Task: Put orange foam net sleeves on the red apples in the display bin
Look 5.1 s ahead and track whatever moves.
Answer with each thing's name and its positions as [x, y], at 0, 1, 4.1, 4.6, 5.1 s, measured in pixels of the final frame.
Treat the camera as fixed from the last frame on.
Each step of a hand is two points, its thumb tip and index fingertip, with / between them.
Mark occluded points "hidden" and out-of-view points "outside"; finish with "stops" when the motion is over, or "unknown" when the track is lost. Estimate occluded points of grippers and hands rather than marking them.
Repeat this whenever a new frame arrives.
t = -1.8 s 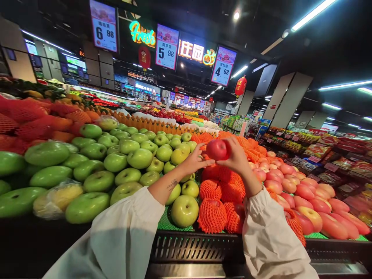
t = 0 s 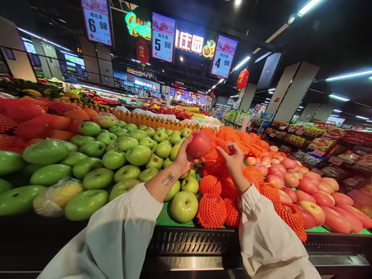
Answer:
red apple: [199, 144] [196, 141] [211, 148] [217, 145] [209, 153]
orange foam net sleeve: hidden [200, 181] [217, 159] [214, 158] [205, 154]
left hand: [193, 134]/[202, 140] [197, 137]/[194, 137] [209, 150]/[203, 146] [209, 146]/[203, 152] [201, 141]/[200, 147]
right hand: [217, 147]/[225, 148] [204, 172]/[208, 168] [214, 150]/[212, 145] [216, 153]/[216, 143] [203, 163]/[209, 148]

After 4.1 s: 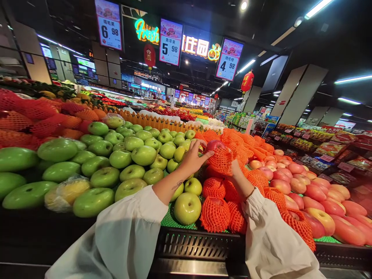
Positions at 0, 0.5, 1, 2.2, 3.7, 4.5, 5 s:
red apple: [216, 150] [222, 147] [213, 155] [210, 159] [214, 156] [205, 166] [222, 152]
orange foam net sleeve: [221, 161] [219, 160] [209, 156] [210, 159] [214, 155] [204, 160] [219, 152]
left hand: [213, 152]/[208, 148] [213, 148]/[207, 154] [206, 143]/[204, 149] [209, 143]/[213, 151] [207, 142]/[202, 148] [204, 140]/[200, 147] [209, 155]/[207, 146]
right hand: [219, 153]/[216, 147] [220, 155]/[220, 145] [207, 165]/[213, 151] [219, 158]/[215, 151] [211, 163]/[215, 148] [204, 176]/[202, 157] [224, 151]/[219, 150]

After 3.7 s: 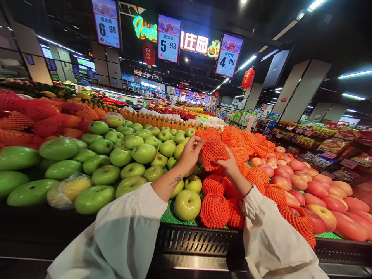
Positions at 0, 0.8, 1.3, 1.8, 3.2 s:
red apple: [213, 153] [205, 163] [222, 149] [221, 150] [202, 141]
orange foam net sleeve: [213, 152] [203, 157] [219, 149] [218, 151] [202, 140]
left hand: [207, 139]/[202, 145] [204, 137]/[199, 144] [208, 152]/[206, 144] [207, 159]/[206, 142] [212, 151]/[201, 135]
right hand: [211, 160]/[215, 145] [204, 173]/[202, 154] [223, 148]/[218, 147] [224, 148]/[219, 146] [211, 153]/[214, 150]

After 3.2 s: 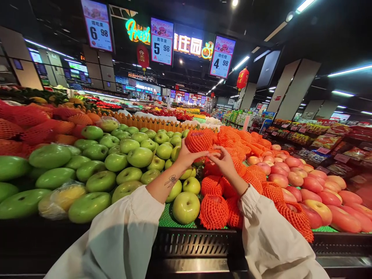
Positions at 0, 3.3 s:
left hand: [210, 152]/[198, 136] [210, 160]/[210, 148]
right hand: [208, 154]/[212, 150] [255, 146]/[264, 142]

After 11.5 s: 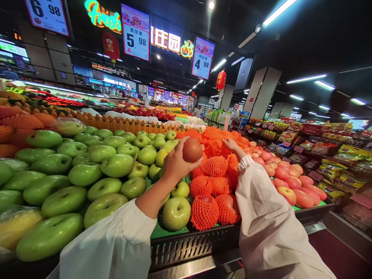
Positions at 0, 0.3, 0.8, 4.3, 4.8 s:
pale red apple: [192, 150] [180, 147] [184, 146] [193, 150] [196, 152]
orange foam net sleeve: hidden [215, 130] [199, 149] stops
left hand: [200, 158]/[189, 139] [189, 144]/[185, 145] [177, 137]/[184, 140] [193, 144]/[188, 144] [189, 146]/[186, 145]
right hand: [223, 133]/[228, 136] [219, 126]/[222, 127] [202, 145]/[206, 145] [195, 154]/[187, 149] [196, 153]/[194, 142]

